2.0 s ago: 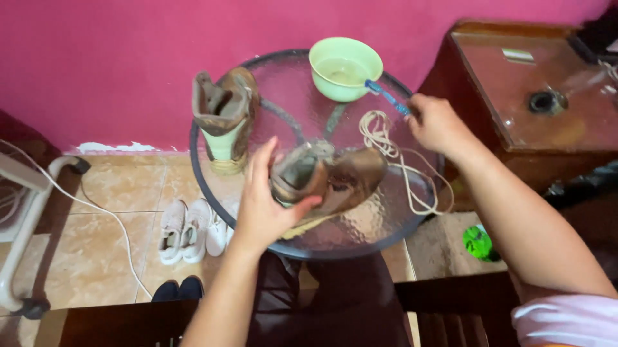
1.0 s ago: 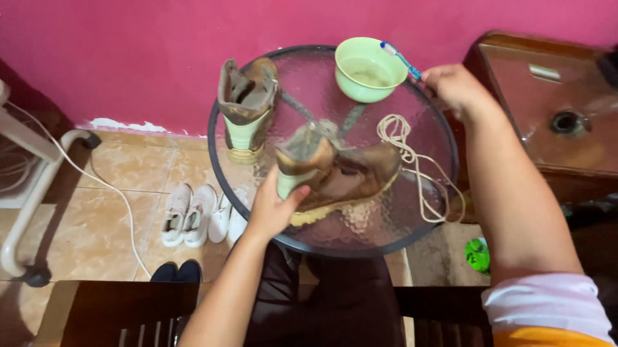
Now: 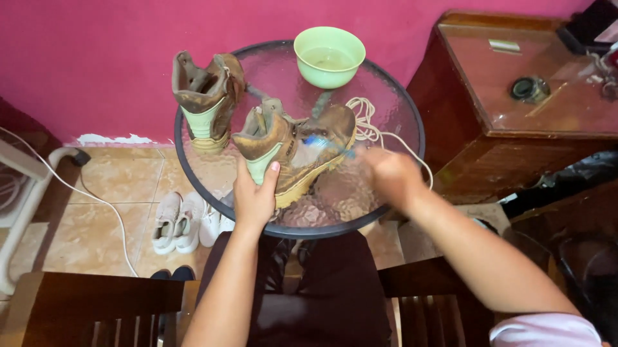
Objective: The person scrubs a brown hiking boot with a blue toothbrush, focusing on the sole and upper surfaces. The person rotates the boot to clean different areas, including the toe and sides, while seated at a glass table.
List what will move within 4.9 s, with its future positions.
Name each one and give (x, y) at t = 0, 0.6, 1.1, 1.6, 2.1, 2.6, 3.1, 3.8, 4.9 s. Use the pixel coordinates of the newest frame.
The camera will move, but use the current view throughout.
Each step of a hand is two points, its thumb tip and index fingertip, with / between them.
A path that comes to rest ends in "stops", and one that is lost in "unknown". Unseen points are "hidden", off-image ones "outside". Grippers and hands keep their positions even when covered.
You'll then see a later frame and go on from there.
brown hiking boot: (292, 151) (294, 153) (287, 154) (277, 148) (275, 147) (272, 146) (280, 147) (293, 154) (301, 154)
blue toothbrush: (331, 147) (332, 164) (353, 142) (335, 154) (350, 137) (334, 159) (341, 139) (352, 142) (330, 159)
left hand: (279, 161)/(244, 142) (279, 166)/(247, 145) (274, 163)/(243, 145) (264, 156)/(235, 144) (261, 156)/(233, 147) (260, 154)/(231, 147) (271, 162)/(237, 147) (283, 178)/(247, 154) (286, 182)/(253, 152)
right hand: (366, 164)/(365, 161) (355, 178)/(353, 171) (372, 156)/(371, 148) (353, 171)/(350, 164) (363, 155)/(361, 147) (349, 172)/(347, 167) (354, 163)/(356, 160) (367, 158)/(368, 158) (349, 176)/(344, 179)

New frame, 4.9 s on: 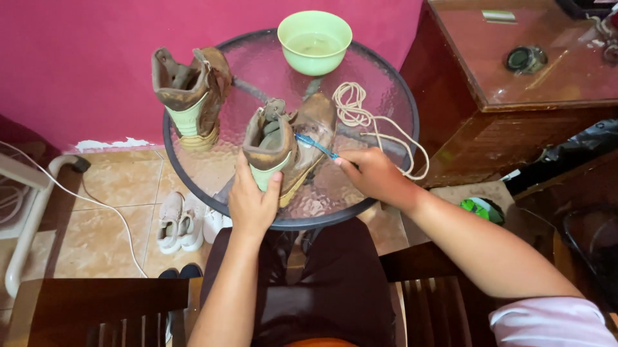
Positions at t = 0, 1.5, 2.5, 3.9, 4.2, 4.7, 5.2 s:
blue toothbrush: (320, 147) (294, 191) (306, 170) (323, 146) (319, 133) (307, 153) (325, 123)
left hand: (276, 175)/(240, 147) (268, 170)/(248, 142) (271, 174)/(252, 144) stops
right hand: (340, 163)/(336, 166) (319, 191)/(314, 183) (334, 174)/(326, 161) (341, 152)/(337, 143) (330, 154)/(325, 141) (339, 141)/(333, 132) (343, 141)/(337, 132)

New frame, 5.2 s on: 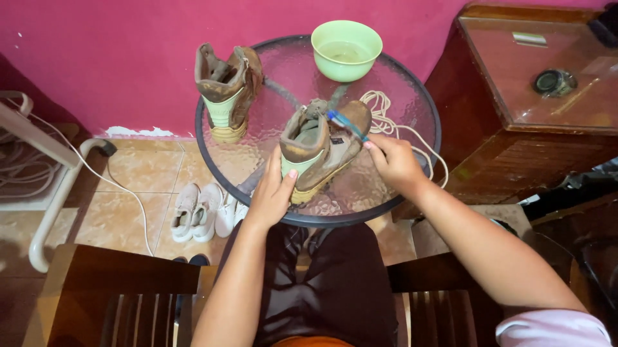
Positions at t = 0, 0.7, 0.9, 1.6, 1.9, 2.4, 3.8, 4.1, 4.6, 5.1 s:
brown hiking boot: (323, 147) (307, 144) (314, 143) (306, 140) (308, 137) (307, 137) (303, 138) (303, 139) (301, 140) (306, 139)
blue toothbrush: (350, 126) (357, 143) (374, 128) (370, 141) (372, 138) (387, 135) (374, 158) (386, 144) (372, 141) (410, 120)
left hand: (296, 171)/(283, 142) (287, 179)/(255, 139) (304, 178)/(266, 139) (291, 166)/(266, 125) (291, 166)/(264, 125) (291, 165)/(263, 125) (287, 165)/(262, 126) (288, 164)/(262, 123) (281, 168)/(260, 132) (271, 156)/(254, 124)
right hand: (365, 145)/(360, 136) (380, 158)/(375, 155) (392, 147)/(391, 145) (396, 145)/(394, 143) (394, 149)/(392, 145) (409, 147)/(405, 141) (399, 163)/(395, 157) (408, 150)/(405, 146) (393, 152)/(392, 147) (427, 136)/(424, 135)

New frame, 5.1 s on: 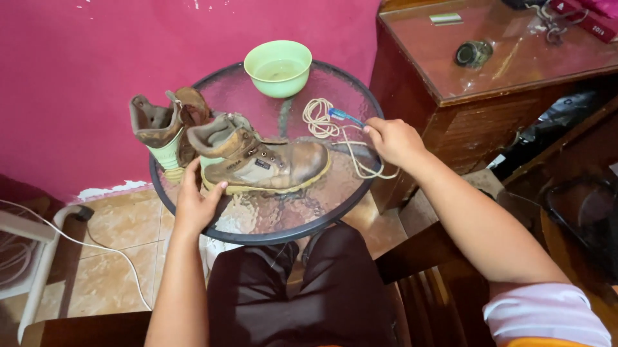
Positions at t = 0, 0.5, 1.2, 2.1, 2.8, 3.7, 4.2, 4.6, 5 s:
brown hiking boot: (256, 159) (252, 156) (251, 149) (254, 143) (254, 144) (252, 142) stops
blue toothbrush: (350, 119) (316, 183) (323, 176) (319, 184) (318, 186) (325, 176) (309, 187) (310, 191) (310, 195)
left hand: (226, 183)/(201, 157) (313, 213)/(301, 156) (303, 195)/(306, 155) (311, 196)/(308, 161) (313, 197)/(308, 164) (308, 199)/(303, 168) (308, 202)/(302, 165) (305, 200)/(297, 163) (305, 204)/(298, 168)
right hand: (368, 129)/(367, 129) (336, 179)/(344, 174) (342, 171)/(353, 170) (332, 177)/(331, 172) (336, 180)/(331, 173) (338, 171)/(341, 167) (324, 181)/(329, 176) (322, 182)/(329, 178) (322, 187)/(327, 180)

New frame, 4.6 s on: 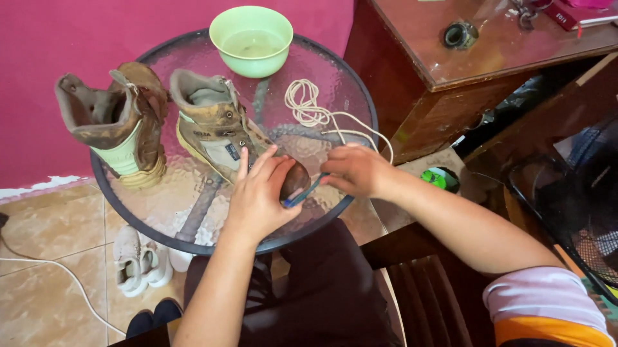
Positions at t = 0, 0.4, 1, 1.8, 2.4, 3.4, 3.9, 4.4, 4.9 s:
brown hiking boot: (232, 135) (234, 135) (238, 138) (248, 139) (254, 141) (261, 153) stops
blue toothbrush: (306, 192) (307, 197) (323, 160) (300, 202) (306, 175) (301, 212) (302, 182) (285, 206) (281, 215)
left hand: (303, 203)/(293, 162) (303, 208)/(294, 168) (301, 207)/(292, 173) (298, 218)/(293, 182) (300, 214)/(287, 187) (291, 235)/(284, 204) (296, 235)/(238, 179) (298, 235)/(239, 189) (294, 235)/(242, 193)
right hand: (320, 182)/(326, 176) (320, 187)/(324, 178) (339, 155)/(339, 151) (317, 191)/(317, 185) (324, 168)/(329, 165) (314, 201)/(316, 193) (320, 177)/(317, 173) (294, 179)/(314, 188) (293, 187)/(313, 194)

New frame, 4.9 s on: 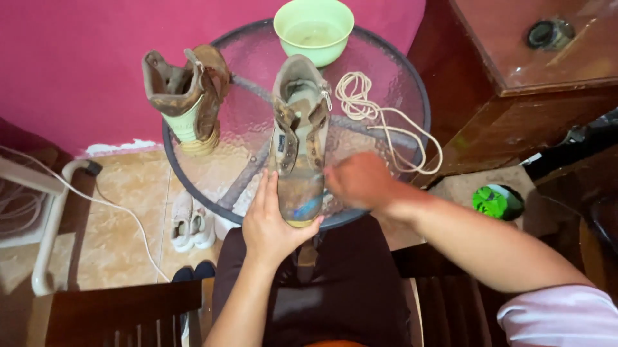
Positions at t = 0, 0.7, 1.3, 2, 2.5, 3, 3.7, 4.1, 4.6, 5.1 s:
blue toothbrush: (312, 201) (308, 198) (307, 188) (320, 175) (328, 181) (325, 192) (321, 195) (324, 185) (331, 173) (328, 185)
right hand: (327, 176)/(347, 186) (322, 172)/(342, 182) (327, 168)/(345, 186) (340, 156)/(355, 165) (340, 159)/(358, 172) (334, 175)/(349, 180) (331, 176)/(347, 182) (339, 161)/(356, 169) (347, 152)/(361, 162) (343, 164)/(357, 168)

